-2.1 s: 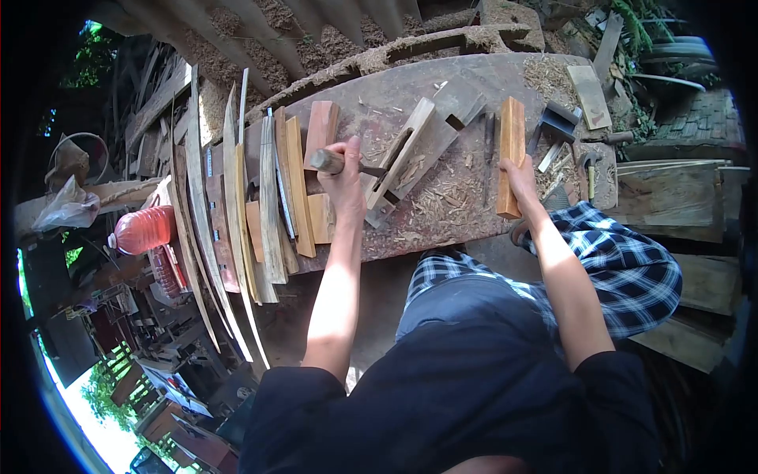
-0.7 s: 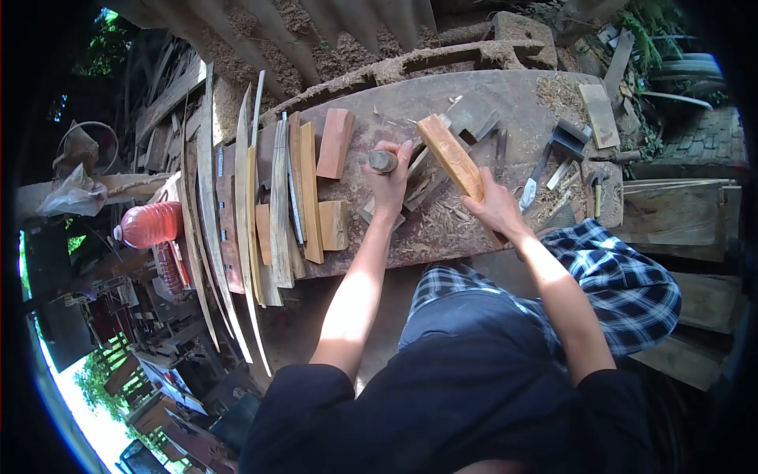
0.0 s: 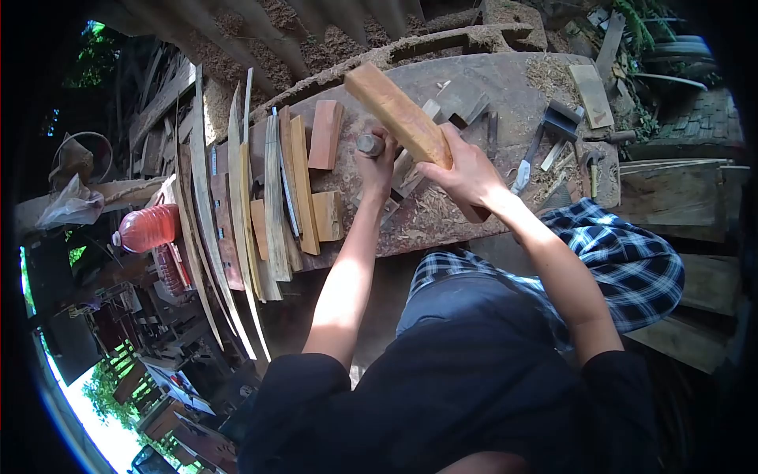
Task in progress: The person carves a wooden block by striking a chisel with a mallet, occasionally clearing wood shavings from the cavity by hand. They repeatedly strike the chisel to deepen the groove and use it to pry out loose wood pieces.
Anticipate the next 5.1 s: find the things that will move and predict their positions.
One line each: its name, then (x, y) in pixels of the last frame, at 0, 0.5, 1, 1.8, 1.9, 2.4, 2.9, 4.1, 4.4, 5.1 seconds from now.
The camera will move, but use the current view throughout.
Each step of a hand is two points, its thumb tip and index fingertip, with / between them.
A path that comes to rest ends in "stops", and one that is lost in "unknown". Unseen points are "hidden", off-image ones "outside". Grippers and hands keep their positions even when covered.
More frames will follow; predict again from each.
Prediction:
wooden-handled chisel: (372, 147) (369, 156) (372, 157) (384, 141) (389, 144) (396, 142) (413, 169) (394, 145) (389, 146) (377, 149)
orange-brown wooden block mallet: (417, 134) (450, 154) (451, 148) (450, 147) (449, 146) (422, 86) (426, 142) (426, 89) (409, 140) (461, 147)
left hand: (393, 132)/(390, 139) (387, 137)/(382, 146) (382, 134)/(379, 145) (403, 116)/(402, 131) (405, 120)/(405, 136) (412, 128)/(408, 136) (437, 154)/(428, 146) (414, 128)/(412, 135) (422, 139)/(416, 137) (398, 128)/(394, 139)
right hand: (422, 167)/(437, 137) (458, 181)/(471, 155) (458, 175)/(474, 152) (458, 177)/(474, 150) (458, 177)/(473, 150) (434, 137)/(448, 103) (453, 185)/(463, 150) (444, 143)/(460, 108) (451, 187)/(448, 133) (468, 174)/(484, 156)

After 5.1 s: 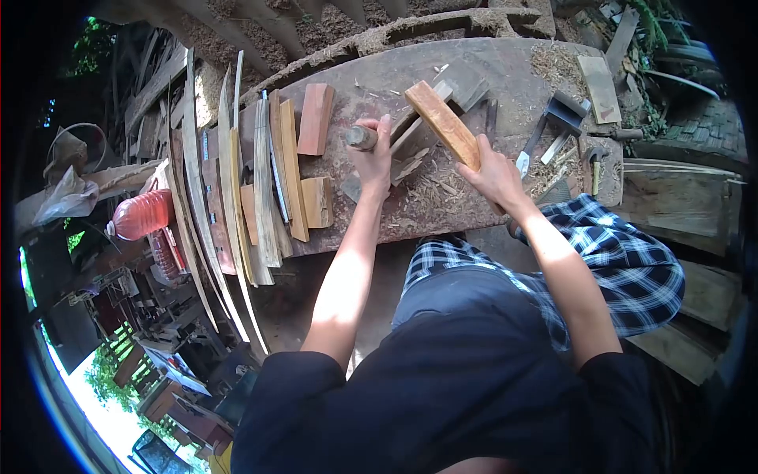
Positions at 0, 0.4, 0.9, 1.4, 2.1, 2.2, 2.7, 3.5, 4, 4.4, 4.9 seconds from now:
wooden-handled chisel: (364, 139) (357, 126) (367, 127) (345, 140) (376, 138) (372, 133) (387, 128) (380, 136) (362, 143) (423, 145) (401, 138)
orange-brown wooden block mallet: (455, 137) (453, 138) (420, 105) (441, 126) (447, 135) (446, 135) (448, 134) (386, 101) (447, 136) (454, 129) (449, 103)
left hand: (387, 118)/(382, 128) (383, 109)/(377, 117) (393, 117)/(389, 124) (368, 119)/(363, 128) (401, 117)/(392, 126) (399, 115)/(390, 124) (414, 114)/(405, 123) (408, 125)/(404, 118) (387, 124)/(382, 137) (442, 130)/(428, 139) (420, 127)/(410, 134)
right hand: (461, 166)/(480, 147) (461, 168)/(479, 147) (433, 157)/(453, 122) (443, 151)/(464, 135) (454, 165)/(473, 146) (453, 165)/(472, 147) (455, 166)/(472, 148) (413, 157)/(431, 114) (453, 167)/(473, 149) (454, 154)/(471, 140) (458, 170)/(476, 129)

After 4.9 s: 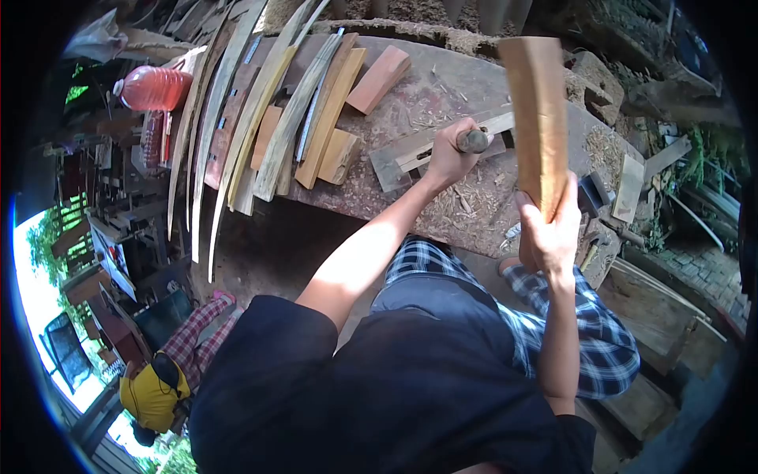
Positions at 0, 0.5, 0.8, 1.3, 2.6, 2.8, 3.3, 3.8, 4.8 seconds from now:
wooden-handled chisel: (467, 141) (455, 130) (453, 125) (408, 139) (455, 126) (448, 134) (418, 142) (430, 142) (450, 145)
orange-brown wooden block mallet: (540, 140) (488, 137) (489, 131) (500, 165) (491, 116) (486, 124) (500, 167) (505, 162) (501, 137)
left hand: (488, 142)/(476, 142) (483, 133)/(488, 126) (485, 129)/(488, 127) (432, 135)/(428, 136) (481, 130)/(466, 124) (468, 140)/(458, 132) (445, 141)/(438, 138) (455, 142)/(445, 140) (465, 141)/(456, 138)
right hand: (520, 198)/(546, 173) (491, 186)/(519, 160) (489, 177)/(518, 152) (493, 192)/(516, 182) (496, 178)/(523, 145) (483, 193)/(512, 161) (493, 193)/(513, 187) (498, 188)/(516, 183) (491, 183)/(512, 168)

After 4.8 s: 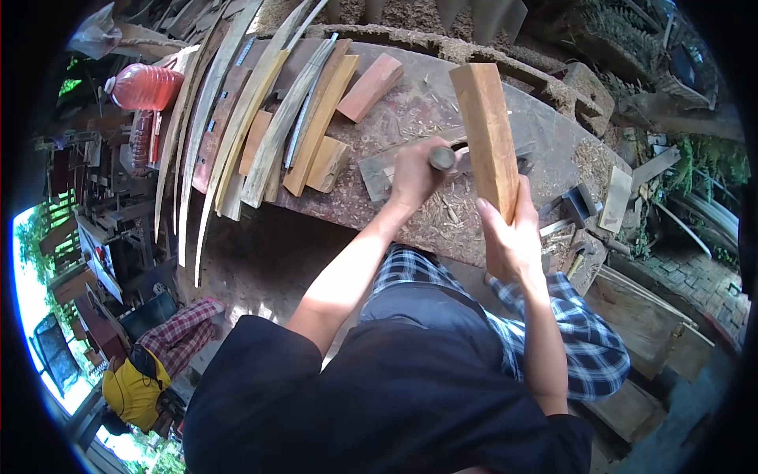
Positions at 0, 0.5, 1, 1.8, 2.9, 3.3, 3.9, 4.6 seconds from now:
wooden-handled chisel: (439, 158) (429, 164) (434, 134) (444, 136) (394, 154) (423, 145) (452, 140) (442, 141)
orange-brown wooden block mallet: (491, 154) (482, 176) (486, 177) (496, 176) (494, 174) (491, 177) (499, 174) (494, 147)
left hand: (455, 155)/(446, 151) (459, 156)/(449, 150) (459, 147)/(446, 143) (466, 144)/(456, 140) (418, 150)/(414, 146) (455, 149)/(447, 146) (472, 149)/(462, 145) (465, 151)/(456, 144)
right hand: (480, 201)/(501, 184) (474, 202)/(495, 196) (480, 206)/(500, 198) (486, 198)/(504, 191) (487, 200)/(509, 192) (483, 204)/(506, 196) (490, 197)/(511, 189) (491, 181)/(510, 168)

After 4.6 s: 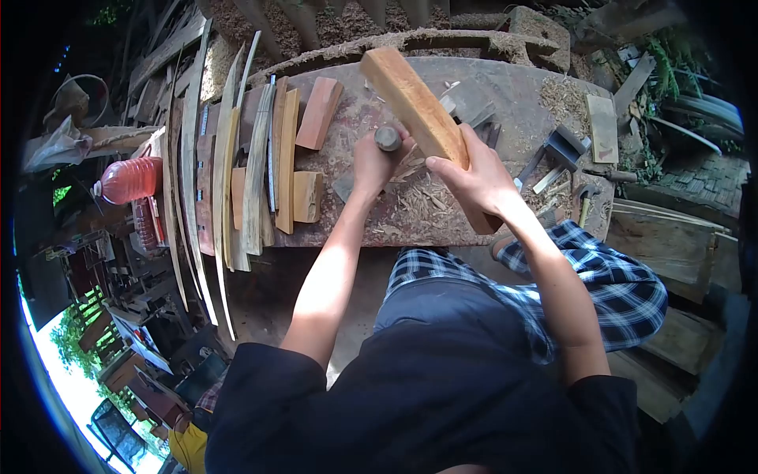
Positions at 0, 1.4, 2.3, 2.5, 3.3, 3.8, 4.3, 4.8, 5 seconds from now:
wooden-handled chisel: (388, 139) (359, 162) (382, 151) (371, 156) (373, 153) (348, 161) (382, 135) (378, 145) (377, 149)
orange-brown wooden block mallet: (428, 126) (443, 157) (391, 128) (413, 136) (447, 153) (425, 112) (426, 119) (389, 121) (409, 129)
left hand: (413, 140)/(403, 136) (386, 147)/(380, 147) (401, 148)/(393, 143) (396, 147)/(386, 146) (395, 141)/(388, 140) (371, 146)/(366, 147) (400, 134)/(388, 136) (404, 142)/(393, 139) (401, 148)/(390, 144)
right hand: (433, 161)/(456, 139) (447, 190)/(468, 167) (412, 197)/(434, 144) (421, 179)/(442, 152) (452, 183)/(473, 166) (429, 152)/(453, 134) (428, 162)/(454, 143) (409, 184)/(433, 133) (414, 178)/(436, 145)

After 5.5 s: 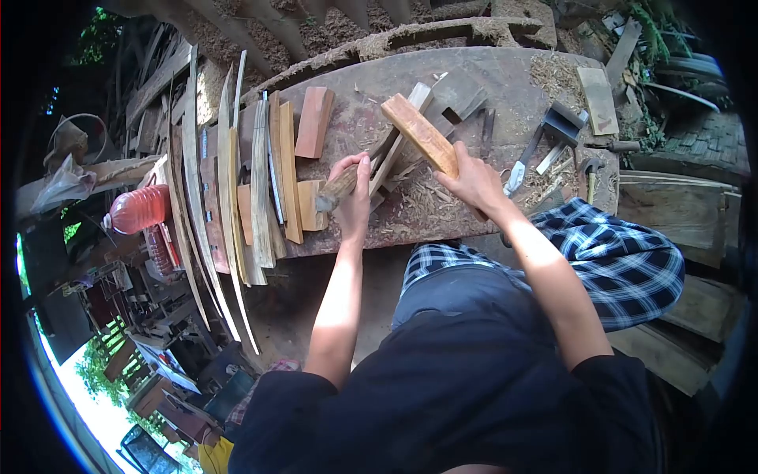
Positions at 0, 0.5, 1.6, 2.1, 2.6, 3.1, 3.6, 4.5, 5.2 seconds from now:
wooden-handled chisel: (347, 181) (360, 158) (354, 191) (359, 160) (348, 161) (348, 165) (361, 158) (357, 175) (362, 151)
left hand: (365, 160)/(360, 157) (379, 145)/(374, 148) (371, 173)/(367, 171) (382, 150)/(376, 149) (369, 146)/(363, 148) (373, 152)/(369, 152) (381, 149)/(377, 150) (376, 165)/(373, 163) (385, 143)/(381, 143)

